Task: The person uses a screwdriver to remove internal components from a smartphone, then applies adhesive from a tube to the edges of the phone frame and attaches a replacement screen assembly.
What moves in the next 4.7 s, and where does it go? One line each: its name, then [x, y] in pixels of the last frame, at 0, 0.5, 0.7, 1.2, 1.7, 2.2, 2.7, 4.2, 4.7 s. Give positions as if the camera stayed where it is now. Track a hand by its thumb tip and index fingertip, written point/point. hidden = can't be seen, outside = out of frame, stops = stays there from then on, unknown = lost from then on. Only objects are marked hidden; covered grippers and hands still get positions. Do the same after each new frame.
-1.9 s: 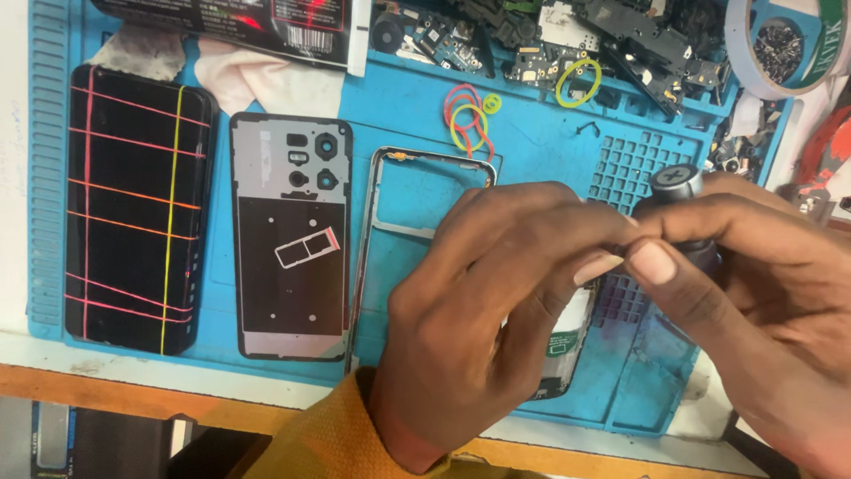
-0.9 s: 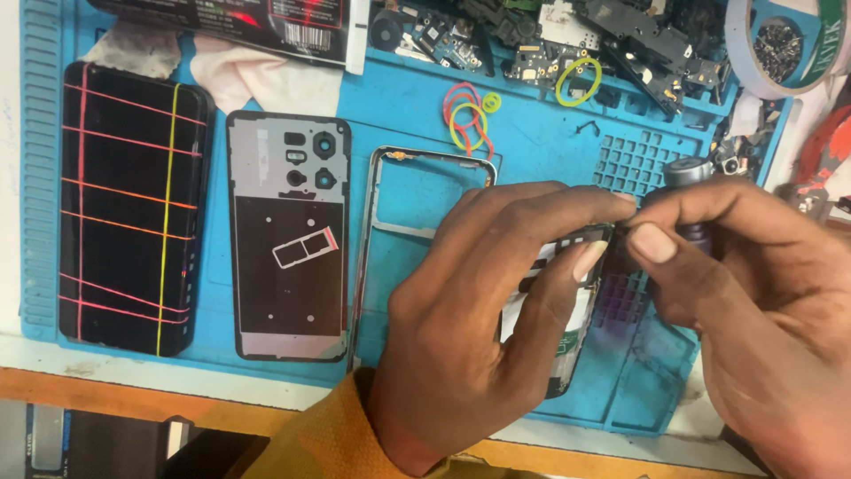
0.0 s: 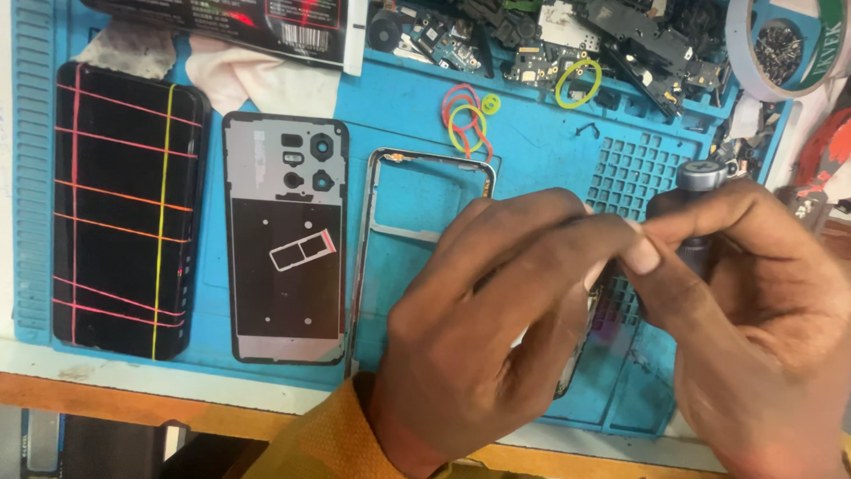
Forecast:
open smartphone body with display: [565, 326] [552, 311] [546, 301] [543, 296] [543, 304] [535, 299] [543, 299] [536, 303] [540, 306]
light blue phone outer frame: [423, 261] [423, 261] [423, 261] [423, 261] [423, 261] [423, 274] [424, 280] stops
gray precision screwdriver: [695, 233] [692, 237] [689, 234] [696, 239] [692, 238] [696, 250] [713, 262] [779, 254] [780, 261]
left hand: [581, 264]/[605, 234] [579, 258]/[594, 226] [583, 254]/[587, 224] [584, 259]/[578, 196] [611, 267]/[550, 139] [600, 269]/[591, 208] [615, 254]/[603, 200] [589, 262]/[592, 205] [606, 260]/[604, 201]
right hand: [634, 252]/[647, 240] [642, 252]/[643, 236] [634, 251]/[640, 239] [633, 249]/[656, 264] [659, 253]/[649, 231] [633, 248]/[632, 230] [638, 251]/[630, 227] [639, 260]/[657, 228] [629, 269]/[669, 229]

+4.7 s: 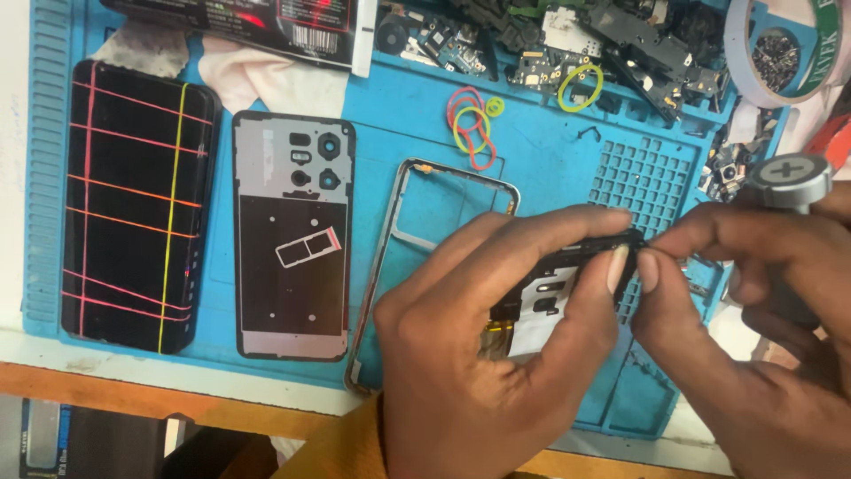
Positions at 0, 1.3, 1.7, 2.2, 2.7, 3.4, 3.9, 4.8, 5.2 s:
open smartphone body with display: [548, 306] [577, 344] [579, 332] [567, 318] [561, 314] stops
light blue phone outer frame: [433, 282] [451, 283] stops
gray precision screwdriver: [785, 266] [828, 255] [807, 250] [766, 235] [753, 230] [757, 236] [749, 244] [723, 248] [717, 248]
left hand: [613, 262]/[612, 203] [645, 305]/[652, 265] [652, 304]/[646, 251] [646, 280]/[637, 229] [645, 269]/[638, 231] [641, 273]/[636, 233] [639, 275]/[632, 231] [629, 270]/[625, 228] [641, 289]/[634, 238]
right hand: [634, 273]/[675, 233] [697, 299]/[710, 267] [702, 297]/[707, 265] [686, 265]/[676, 251] [674, 263]/[665, 242] [669, 265]/[672, 242] [660, 263]/[663, 237] [652, 272]/[650, 236] [645, 277]/[654, 236]

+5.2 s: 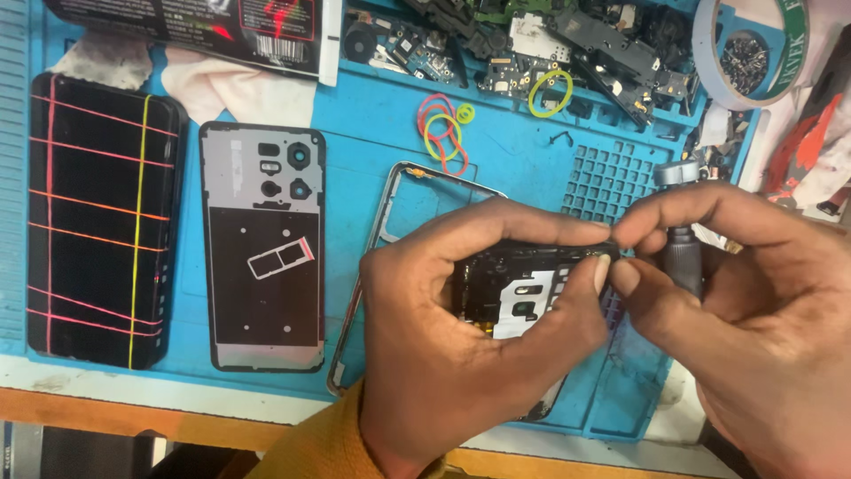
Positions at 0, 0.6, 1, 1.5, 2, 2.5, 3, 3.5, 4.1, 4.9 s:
gray precision screwdriver: [682, 246] [714, 243] [700, 246] [708, 247] [719, 254] [715, 263] [724, 269] [738, 258] [687, 253] [702, 255]
left hand: [602, 288]/[596, 238] [582, 258]/[590, 217] [596, 258]/[596, 224] [590, 246]/[590, 214] [575, 256]/[584, 212] [579, 246]/[588, 194] [589, 243]/[587, 206] [581, 257]/[584, 206] [579, 248]/[580, 196] [576, 256]/[580, 199]
right hand: [616, 277]/[624, 236] [617, 267]/[631, 211] [623, 259]/[629, 220] [615, 265]/[620, 223] [633, 241]/[631, 216] [609, 259]/[640, 231] [620, 255]/[645, 223] [639, 258]/[662, 219] [624, 246]/[644, 239] [625, 241]/[648, 233]

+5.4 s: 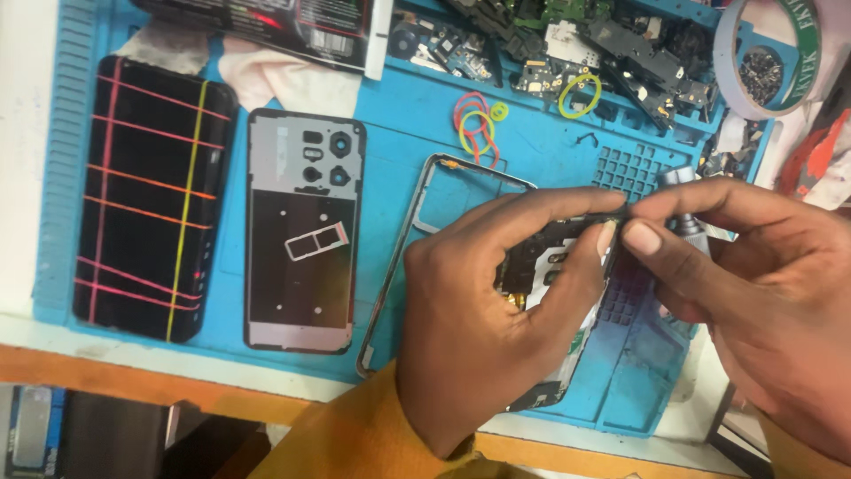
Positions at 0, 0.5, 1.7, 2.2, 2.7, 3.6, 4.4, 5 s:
open smartphone body with display: [552, 303] [562, 305] [551, 335] [551, 335] [551, 335] [551, 335] [568, 339] [608, 412]
light blue phone outer frame: [449, 277] [449, 277] [449, 277] [449, 277] [541, 305] [538, 285] [555, 294] [582, 333]
gray precision screwdriver: [689, 233] [673, 234] [763, 267] [736, 321] [708, 317] [671, 336] stops
left hand: [592, 253]/[598, 207] [626, 273]/[643, 228] [542, 411]/[517, 381] [465, 360]/[434, 288] [632, 429]/[625, 349] [508, 387]/[498, 276] [504, 417]/[511, 243] [595, 367]/[585, 299]
right hand: [647, 235]/[639, 222] [655, 231]/[637, 218] [689, 222]/[697, 193] [676, 327]/[694, 262] [666, 315]/[697, 261] [597, 354]/[626, 273] [655, 244]/[669, 198] [758, 291]/[706, 241]

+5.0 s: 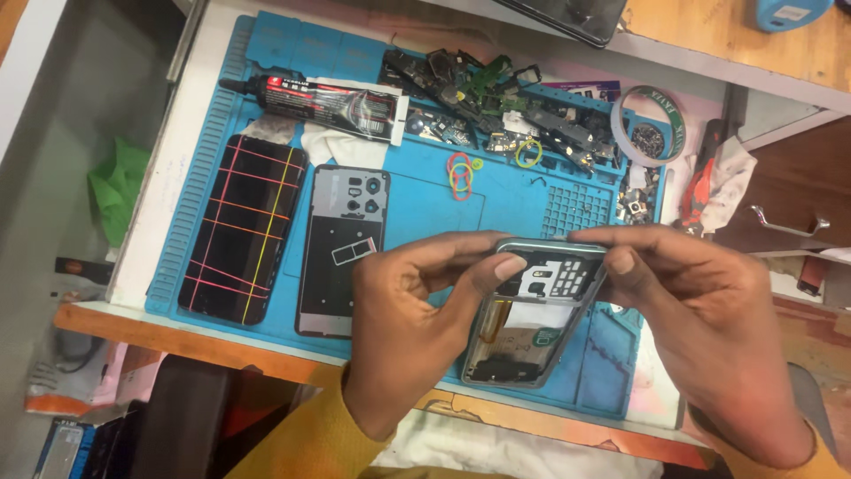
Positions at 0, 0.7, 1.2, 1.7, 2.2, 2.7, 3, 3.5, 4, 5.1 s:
open smartphone body with display: [532, 313] [565, 308] [544, 311] [539, 298] [491, 259] [530, 231] [603, 274] [535, 275] [556, 294] [548, 321]
light blue phone outer frame: [532, 313] [579, 336] [558, 336] [555, 321] [492, 249] [531, 219] [597, 278] [524, 277] [547, 296] [546, 331]
left hand: [509, 261]/[508, 243] [515, 328]/[521, 299] [482, 324]/[503, 302] [457, 313]/[489, 286] [431, 264]/[430, 238] [408, 228]/[398, 199] [527, 306]/[525, 247] [455, 276]/[481, 234] [492, 309]/[497, 258] [518, 340]/[519, 326]
right hand: [609, 251]/[583, 235] [655, 309]/[643, 285] [654, 308]/[657, 308] [645, 296]/[642, 292] [535, 283]/[533, 251] [652, 258]/[656, 222] [675, 289]/[692, 245] [646, 265]/[654, 241] [637, 290]/[653, 266] [612, 352]/[619, 332]

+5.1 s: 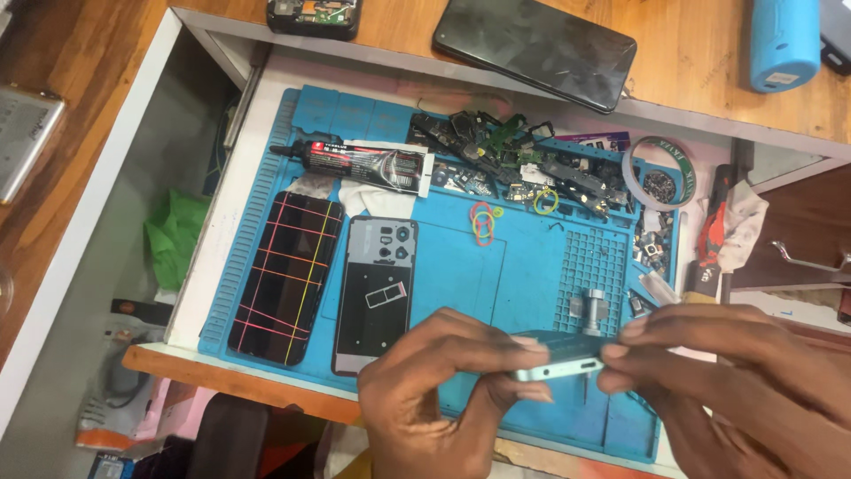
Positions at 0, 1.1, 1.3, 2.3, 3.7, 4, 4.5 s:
open smartphone body with display: [556, 351] [575, 374] [571, 375] [480, 352] [493, 348] [490, 341] [497, 337]
light blue phone outer frame: [558, 365] [592, 417] [594, 416] [480, 358] [493, 352] [490, 341] [497, 328]
left hand: [532, 369]/[531, 355] [569, 428]/[563, 403] [567, 407]/[565, 395] [478, 384]/[467, 340] [455, 345]/[433, 327] [435, 331]/[421, 313] [431, 315]/[418, 304]
right hand: [619, 383]/[621, 362] [627, 414]/[646, 373] [625, 402]/[633, 376] [537, 365]/[555, 343] [562, 380]/[565, 356] [565, 380]/[567, 345] [586, 361]/[588, 337]

